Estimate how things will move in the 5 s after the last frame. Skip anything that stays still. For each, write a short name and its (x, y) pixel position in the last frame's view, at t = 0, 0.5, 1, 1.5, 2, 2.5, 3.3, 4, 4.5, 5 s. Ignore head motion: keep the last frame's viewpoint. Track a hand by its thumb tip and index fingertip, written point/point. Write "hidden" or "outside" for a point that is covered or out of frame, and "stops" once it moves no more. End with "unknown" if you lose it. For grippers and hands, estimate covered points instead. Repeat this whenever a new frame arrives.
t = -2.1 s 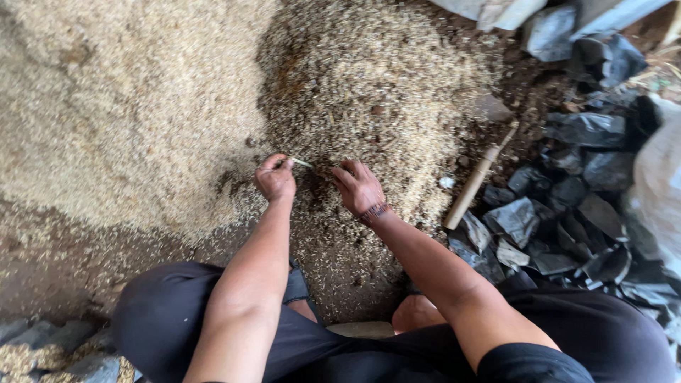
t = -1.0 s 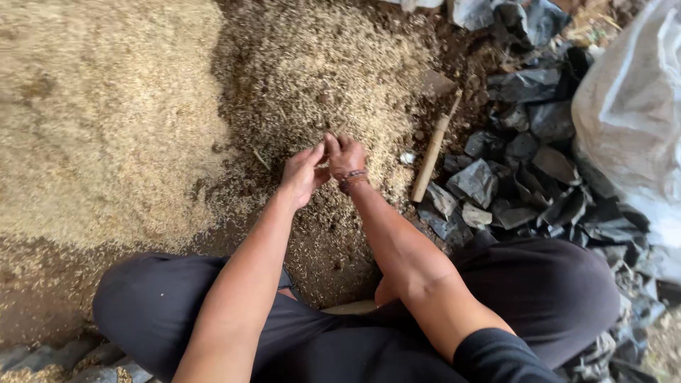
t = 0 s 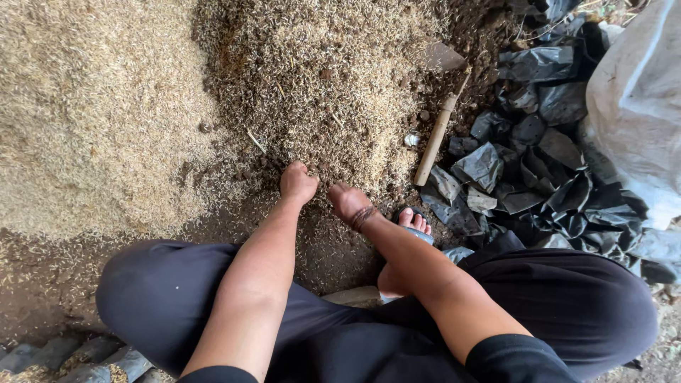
short dark brown stick: hidden hidden hidden hidden hidden (582, 66) (645, 86) stops
left hand: (316, 180)/(305, 170) (316, 197)/(317, 185) (308, 161)/(308, 157) (312, 170)/(309, 164) (303, 164)/(301, 159) (315, 190)/(308, 189) (319, 202)/(301, 188) (303, 175)/(302, 181) (287, 161)/(273, 159) (219, 138)/(192, 123)
right hand: (333, 199)/(333, 198) (341, 206)/(334, 199) (340, 153)/(337, 150) (339, 161)/(341, 154) (321, 153)/(317, 155) (557, 84)/(537, 86) (336, 197)/(347, 176) (326, 167)/(331, 153) (314, 154)/(326, 143) (328, 128)/(329, 133)

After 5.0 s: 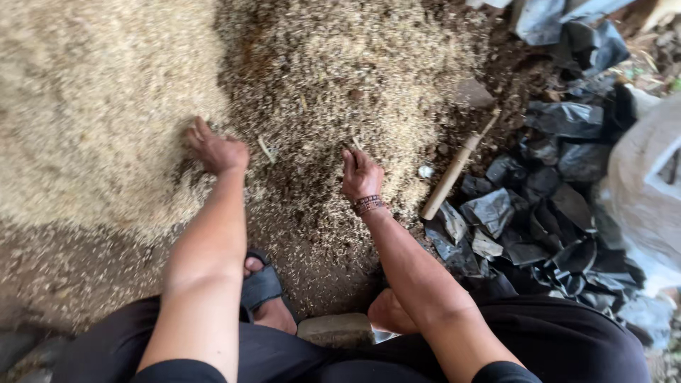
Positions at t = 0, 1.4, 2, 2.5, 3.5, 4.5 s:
left hand: (228, 143)/(202, 121) (355, 181)/(354, 181) (372, 163)/(364, 183) (365, 157)/(362, 138) (346, 111)/(349, 99) (340, 186)/(322, 174)
right hand: (349, 152)/(348, 157) (394, 180)/(392, 167) (502, 142)/(496, 137) (424, 155)/(430, 143) (367, 144)/(386, 114) (383, 156)/(397, 146)

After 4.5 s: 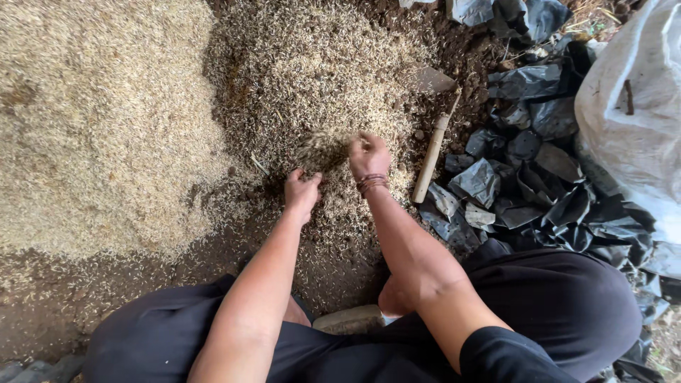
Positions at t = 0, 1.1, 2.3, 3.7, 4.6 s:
left hand: (319, 178)/(304, 173) (330, 166)/(325, 171) (330, 153)/(324, 148) (330, 85)/(313, 83) (312, 97)/(316, 99)
right hand: (350, 145)/(362, 134) (409, 135)/(417, 128) (413, 117)/(415, 96) (392, 95)/(407, 89) (342, 104)/(346, 82)

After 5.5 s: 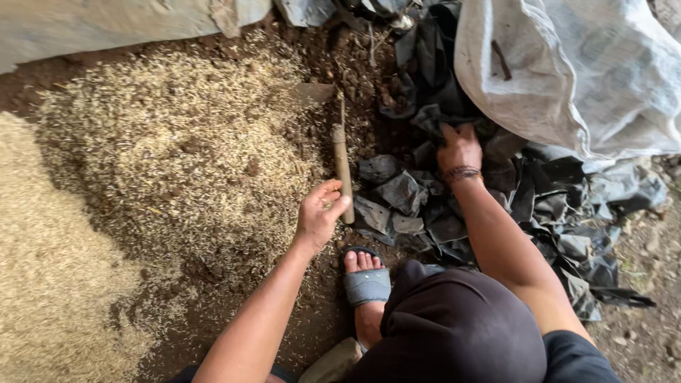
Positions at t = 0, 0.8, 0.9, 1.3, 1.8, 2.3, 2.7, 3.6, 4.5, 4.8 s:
bunch of crumpled black plastic bags: (473, 186) (523, 207) (527, 207) (515, 209) (518, 224) (532, 216) (527, 211) (521, 210) (536, 231) (536, 231)
small open black plastic bag: (398, 98) (398, 98) (398, 98) (398, 98) (398, 98) (398, 98) (398, 98) (398, 98) (385, 137) (513, 196)
left hand: (344, 201)/(336, 184) (387, 223)/(368, 203) (382, 225)/(362, 204) (366, 236)/(348, 218) (360, 235)/(344, 218) (344, 229)/(328, 214) (333, 222)/(323, 210) (325, 228)/(317, 221) stops
right hand: (438, 141)/(442, 128) (441, 144)/(467, 115) (424, 145)/(441, 109) (430, 184)/(429, 173) (398, 204)/(408, 179) (455, 206)/(464, 200) (417, 141)/(431, 144) (413, 113)/(426, 111) (410, 143)/(415, 142) (555, 197)/(554, 195)

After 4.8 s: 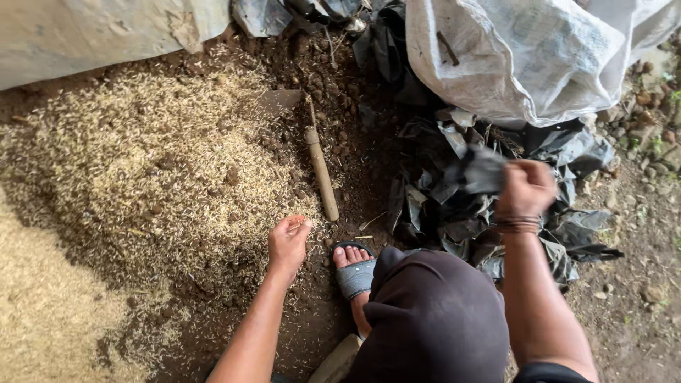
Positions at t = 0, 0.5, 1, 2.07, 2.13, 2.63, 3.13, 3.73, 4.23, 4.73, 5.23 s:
bunch of crumpled black plastic bags: (490, 202) (490, 202) (491, 149) (494, 172) (489, 168) (484, 164) (503, 166) (508, 193) (508, 192) (508, 192) (502, 191)
flat dark grey plastic bag: hidden hidden hidden hidden hidden (366, 134) (366, 134) (366, 134) (416, 125) (461, 149) hidden
left hand: (309, 222)/(305, 219) (311, 229)/(304, 225) (303, 219)/(296, 215) (299, 224)/(294, 219) (302, 224)/(296, 220) (304, 221)/(298, 217) (318, 206)/(308, 195) (312, 221)/(305, 216) (324, 223)/(319, 217) (321, 225)/(316, 220) (314, 227)/(308, 223)
right hand: (514, 164)/(513, 161) (365, 97)/(398, 52) (388, 29)/(397, 22) (410, 137)/(428, 117) (392, 125)/(400, 107) (380, 99)/(381, 93) outside (457, 158)/(461, 158) (391, 144)/(398, 148) (468, 159)/(475, 158) (412, 168)/(427, 146)

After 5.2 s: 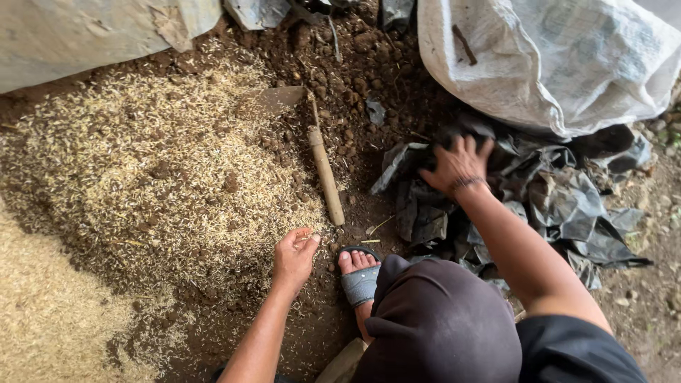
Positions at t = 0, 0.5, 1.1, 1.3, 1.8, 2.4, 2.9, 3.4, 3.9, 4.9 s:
small hoe with wooden handle: (317, 147) (317, 147) (317, 147) (317, 147) (318, 146) (262, 159) (255, 155) stops
left hand: (316, 239)/(309, 233) (320, 238)/(313, 232) (314, 242)/(308, 237) (322, 232)/(311, 224) (342, 203)/(323, 200) (266, 227)/(261, 223) (271, 221)/(258, 214) (277, 231)/(250, 218) (284, 234)/(249, 221) (289, 235)/(251, 220)
right hand: (422, 174)/(439, 148) (451, 195)/(475, 187) (428, 205)/(433, 203) (422, 190)/(429, 186) (370, 162)/(383, 140) (376, 134)/(378, 137) (317, 120)/(322, 118) (361, 78)/(357, 97) (343, 144)/(343, 131) (300, 120)/(314, 130)

